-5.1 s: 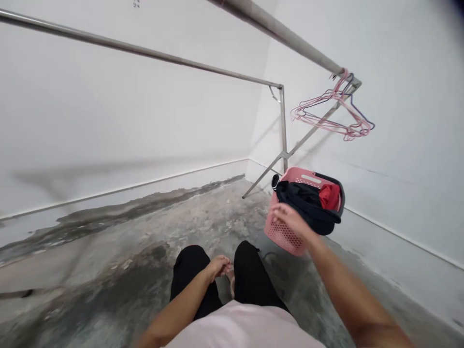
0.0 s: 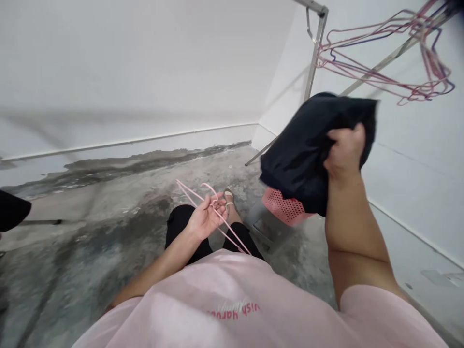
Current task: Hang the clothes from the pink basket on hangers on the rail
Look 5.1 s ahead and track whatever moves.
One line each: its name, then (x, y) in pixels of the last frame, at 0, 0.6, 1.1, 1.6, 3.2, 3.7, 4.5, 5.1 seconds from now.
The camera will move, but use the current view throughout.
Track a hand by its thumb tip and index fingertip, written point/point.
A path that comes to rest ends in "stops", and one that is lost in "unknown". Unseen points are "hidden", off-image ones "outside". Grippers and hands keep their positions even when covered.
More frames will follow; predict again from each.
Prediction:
navy blazer: (312, 150) (299, 180) (299, 179) (299, 174) (280, 185) (292, 178) (190, 193) (200, 197)
pink wire hanger: (215, 211) (219, 210) (254, 168) (316, 171) hidden (308, 229) (300, 199) (260, 201)
left hand: (210, 197)/(222, 196) (221, 191)/(234, 191) (266, 153)/(279, 155) (297, 209)/(298, 202) (264, 218)/(268, 215) (261, 207)/(248, 176) (125, 162)/(154, 159) (174, 162)/(180, 160)
right hand: (318, 129)/(312, 121) (262, 177)/(261, 167) (265, 180)/(263, 167) (312, 182)/(305, 184) unknown

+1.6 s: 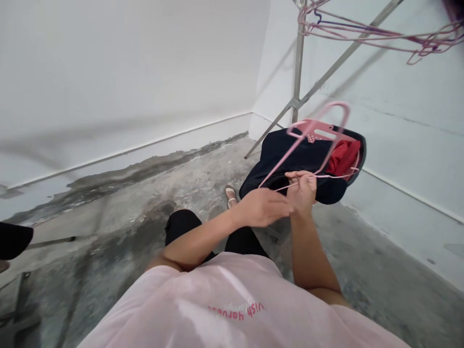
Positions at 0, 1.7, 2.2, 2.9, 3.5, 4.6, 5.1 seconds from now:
navy blazer: (290, 164) (264, 184) (276, 174) (157, 210) (164, 216) (179, 222) (179, 216)
pink wire hanger: (308, 159) hidden (297, 234) (293, 193) (246, 203) (263, 210) (255, 205)
left hand: (288, 206)/(291, 198) (247, 226)/(256, 218) (245, 211)/(230, 177) (66, 189)/(102, 180) (118, 183)/(135, 175) (160, 180)/(163, 185) (130, 172)/(152, 168)

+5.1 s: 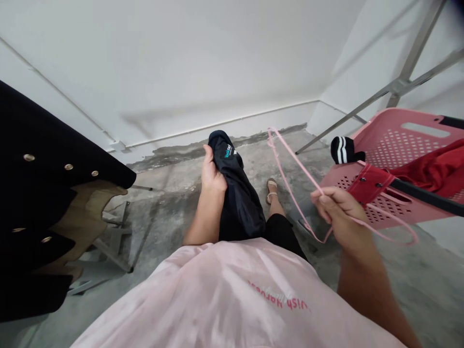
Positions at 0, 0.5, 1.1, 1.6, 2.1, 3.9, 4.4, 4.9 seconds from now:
navy blazer: (236, 189) (262, 193) (329, 129) (324, 159) (297, 179) hidden (40, 170) (112, 184)
pink wire hanger: (319, 198) (290, 218) (334, 173) (337, 169) (346, 134) hidden hidden hidden
left hand: (207, 142)/(223, 141) (270, 171)/(277, 170) (284, 216)/(283, 201) (256, 192)/(256, 184) (279, 274)/(296, 255) unknown
right hand: (321, 197)/(313, 196) (278, 193)/(278, 196) (318, 153)/(331, 158) (326, 151)/(344, 150) (340, 111)/(337, 129) unknown

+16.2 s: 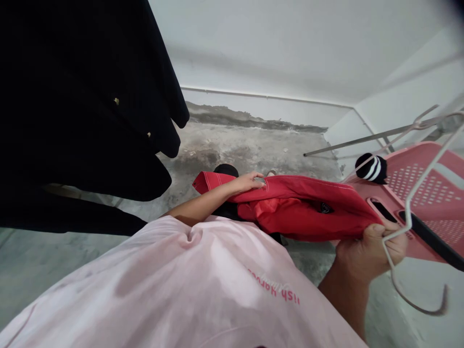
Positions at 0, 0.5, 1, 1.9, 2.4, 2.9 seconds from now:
red garment with white stitching: (301, 206) (302, 210) (292, 193) (303, 216) (254, 181) (248, 180)
off-white wire hanger: (413, 189) (411, 193) (416, 199) (393, 188) (322, 217) (312, 227)
left hand: (265, 185)/(264, 177) (266, 197)/(266, 187) (237, 143)/(236, 141) (293, 197)/(290, 200) (253, 131)/(246, 145) (255, 138)/(245, 149)
right hand: (369, 226)/(371, 226) (370, 225)/(373, 228) (369, 228)/(367, 231) (365, 227)/(357, 225) (321, 217)/(318, 215) (316, 234)/(309, 235)

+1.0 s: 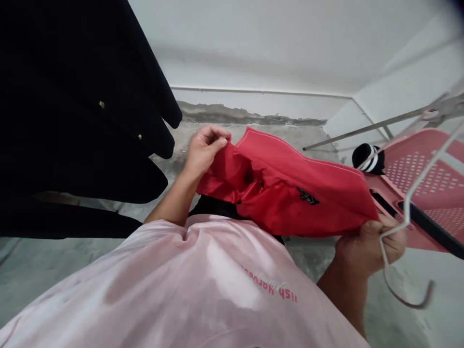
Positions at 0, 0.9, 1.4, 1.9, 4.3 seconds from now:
red garment with white stitching: (286, 189) (300, 211) (246, 179) (239, 177) (288, 181)
off-white wire hanger: (413, 189) (388, 179) (319, 211) (310, 222) (360, 155)
left hand: (229, 141)/(228, 139) (290, 192)/(287, 196) (242, 127)/(237, 143) (243, 135)/(235, 147) (261, 218)/(261, 205)
right hand: (366, 220)/(365, 224) (361, 220)/(353, 218) (318, 211)/(315, 209) (313, 228)/(307, 230) (394, 148)/(360, 160)

